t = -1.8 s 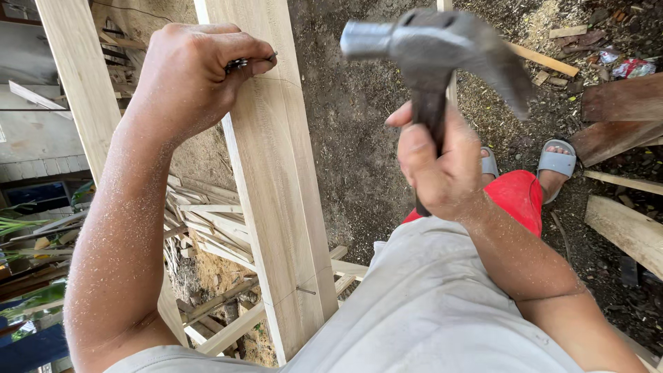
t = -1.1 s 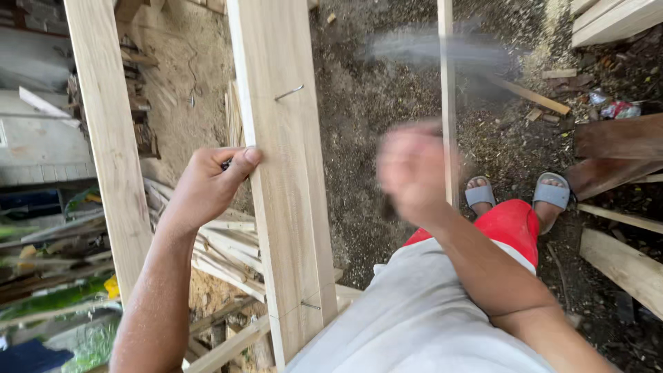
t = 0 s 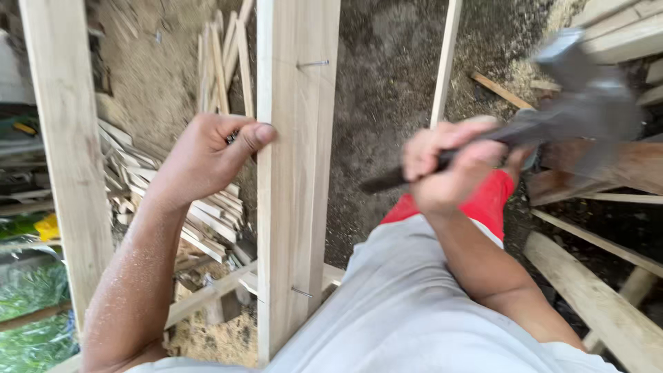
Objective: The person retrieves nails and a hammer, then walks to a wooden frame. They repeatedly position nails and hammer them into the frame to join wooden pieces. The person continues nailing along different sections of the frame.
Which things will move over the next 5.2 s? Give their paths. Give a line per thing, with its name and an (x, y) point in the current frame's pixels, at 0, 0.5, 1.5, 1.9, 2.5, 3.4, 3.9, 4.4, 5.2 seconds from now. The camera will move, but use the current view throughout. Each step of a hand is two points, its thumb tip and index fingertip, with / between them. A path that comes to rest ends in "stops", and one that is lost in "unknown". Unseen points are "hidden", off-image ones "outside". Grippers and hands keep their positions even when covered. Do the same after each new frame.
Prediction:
claw hammer with black handle: (513, 135) (417, 39) outside outside outside outside outside outside outside
bunch of nails: (232, 137) (288, 80) outside outside outside outside outside outside outside
steel nail: hidden (341, 101) outside outside outside outside stops
left hand: (267, 132)/(259, 158) (328, 91)/(301, 92) outside outside outside outside outside outside outside
right hand: (420, 139)/(409, 146) (379, 106)/(375, 90) outside outside outside outside outside outside outside

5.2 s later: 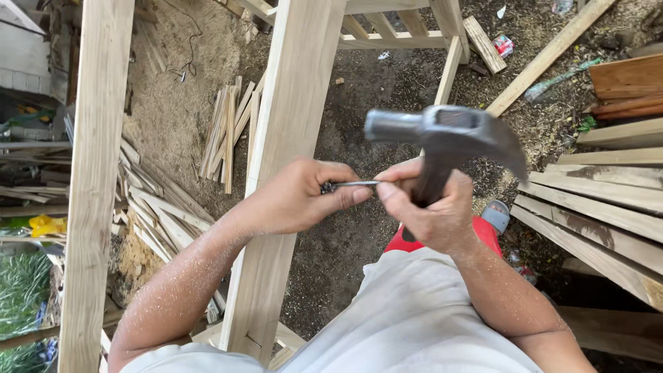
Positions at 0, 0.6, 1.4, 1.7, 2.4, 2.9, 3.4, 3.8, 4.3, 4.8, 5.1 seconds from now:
claw hammer with black handle: (435, 166) (440, 86) (473, 55) (394, 35) (479, 23) outside outside (439, 35) outside outside outside
bunch of nails: (327, 188) outside outside outside hidden hidden hidden (384, 60) outside outside outside
steel nail: (355, 183) outside outside outside outside stops
left hand: (363, 198)/(365, 191) outside outside outside (298, 13)/(266, 51) outside/(293, 24) outside (399, 95)/(420, 74) outside outside outside
right hand: (385, 188)/(382, 184) (396, 107)/(398, 106) (442, 70)/(415, 66) (388, 59)/(378, 73) (481, 14)/(438, 37) outside/(387, 32) (386, 14)/(389, 31) (401, 67)/(400, 62) outside outside outside

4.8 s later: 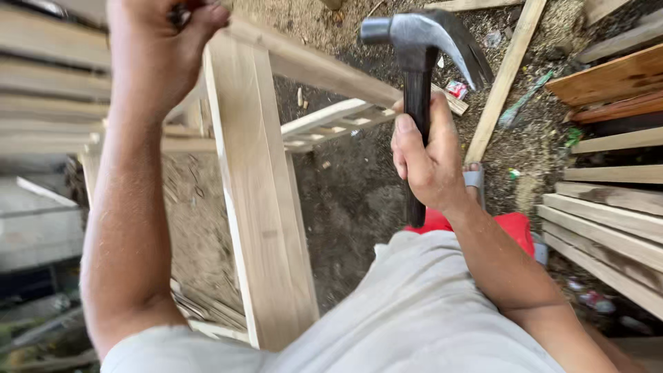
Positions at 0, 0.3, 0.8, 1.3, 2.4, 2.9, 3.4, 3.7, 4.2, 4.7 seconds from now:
claw hammer with black handle: (417, 93) (380, 88) (349, 68) (315, 55) (300, 59) (328, 51) (565, 31) (620, 103) (592, 216) (508, 177)
bunch of nails: (179, 15) (221, 27) (222, 43) hidden (192, 104) (322, 93) (462, 80) (551, 72) hidden hidden
steel nail: (223, 15) (248, 19) (245, 32) (244, 37) (231, 36) (231, 36) (231, 36) (231, 36) hidden hidden
left hand: (221, 10)/(216, 7) (242, 27)/(243, 25) (238, 40)/(235, 35) (233, 42)/(234, 42) (225, 90)/(219, 107) outside unknown
right hand: (402, 119)/(400, 112) (373, 108)/(363, 99) (344, 87)/(333, 78) (313, 69)/(306, 74) (320, 71)/(316, 82) (305, 68)/(306, 74) (504, 39)/(496, 48) (565, 105)/(567, 111) (558, 209)/(557, 221) (497, 174)/(498, 180)

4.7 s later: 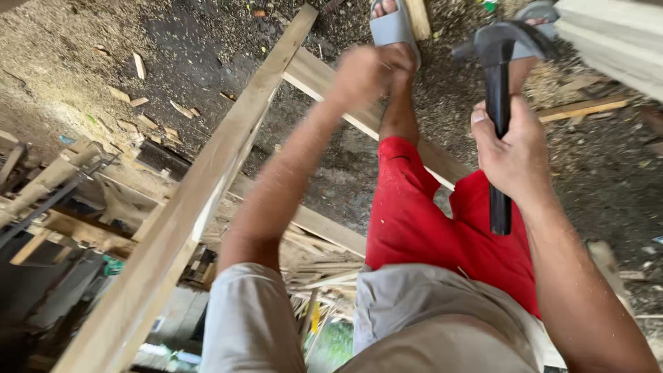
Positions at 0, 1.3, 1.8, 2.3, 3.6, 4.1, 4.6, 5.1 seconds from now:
claw hammer with black handle: (498, 104) (333, 71) (352, 46) (349, 62) (508, 133) (461, 151) (466, 138) (503, 140)
bunch of nails: hidden (297, 66) (288, 48) (232, 27) (445, 147) (384, 122) stops
steel nail: hidden (305, 69) (303, 56) hidden hidden hidden hidden hidden
steel nail: hidden hidden hidden hidden (473, 133) (395, 122) (393, 125) (389, 125)
left hand: (401, 75)/(406, 66) (301, 63)/(305, 64) (299, 46)/(301, 47) outside/(231, 23) (471, 141)/(471, 141) (396, 116)/(397, 116) (395, 116)/(397, 120) (389, 121)/(391, 121)
right hand: (477, 113)/(484, 114) (330, 63)/(339, 73) (343, 51)/(347, 60) (326, 67)/(335, 78) (480, 154)/(482, 157) (445, 163)/(451, 162) (452, 146)/(454, 141) (487, 138)/(479, 138)

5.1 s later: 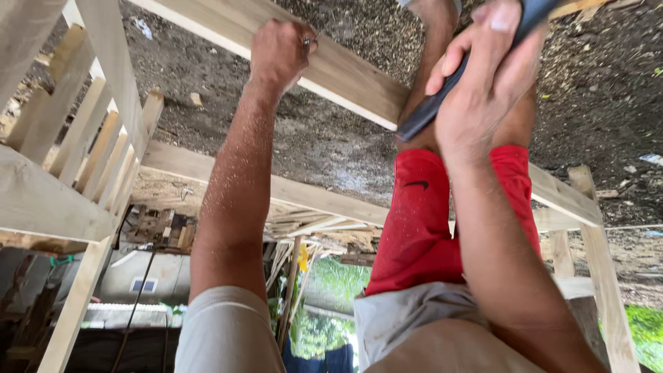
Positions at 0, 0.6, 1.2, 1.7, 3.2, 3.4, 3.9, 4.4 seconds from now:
claw hammer with black handle: (492, 47) (367, 69) (388, 82) (439, 139) (497, 142) (484, 128) (491, 122) (467, 141)
bunch of nails: (306, 42) (240, 94) (310, 138) (379, 139) (403, 98) (405, 99) (407, 102) (357, 108)
steel nail: hidden hidden hidden (410, 170) (420, 102) (422, 105) (423, 107) (433, 120)
left hand: (313, 33)/(316, 33) (220, 69)/(245, 90) (266, 97)/(284, 119) (365, 108)/(375, 130) (418, 97)/(415, 96) (421, 97)/(418, 97) (422, 97)/(420, 94) (350, 88)/(362, 110)
right hand: (462, 44)/(449, 48) (378, 38)/(379, 55) (358, 98)/(367, 108) (424, 172)/(432, 173) (483, 157)/(485, 162) (468, 144)/(470, 155) (486, 136)/(481, 142) (479, 127)/(474, 133)

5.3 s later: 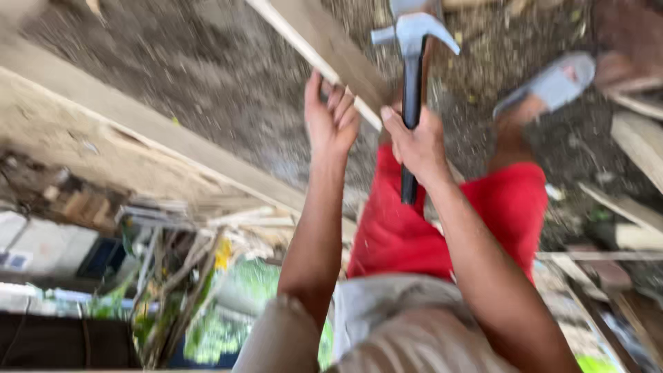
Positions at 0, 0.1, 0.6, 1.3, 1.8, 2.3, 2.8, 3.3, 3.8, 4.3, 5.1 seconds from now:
claw hammer with black handle: (412, 93) (423, 114) (555, 186) (483, 180) (520, 161) (538, 168) (443, 158) (460, 152) (481, 182) (587, 236) (526, 222)
bunch of nails: (325, 96) (361, 102) (380, 110) (400, 119) (400, 121) (357, 124) (381, 145) (405, 166) (429, 187) (538, 245) (447, 170)
steel nail: hidden hidden (521, 194) (409, 117) (409, 121) (405, 126) (405, 126) (405, 126) (405, 126) hidden hidden
steel nail: hidden hidden hidden hidden hidden hidden hidden hidden hidden (552, 249) (455, 172)
left hand: (312, 72)/(324, 92) (346, 78)/(359, 99) (521, 206)/(522, 193) (416, 113)/(416, 113) (412, 111)/(415, 117) (380, 113)/(365, 129) (379, 114)/(364, 124) (391, 114)/(376, 124) (446, 190)/(447, 171) (556, 256)/(565, 245) (459, 169)/(460, 169)
right hand: (384, 106)/(392, 116) (402, 133)/(412, 134) (533, 205)/(536, 208) (469, 191)/(472, 193) (492, 166)/(483, 165) (509, 165)/(496, 164) (461, 145)/(457, 158) (446, 150)/(445, 159) (461, 199)/(460, 197) (562, 252)/(561, 251) (511, 232)/(511, 235)

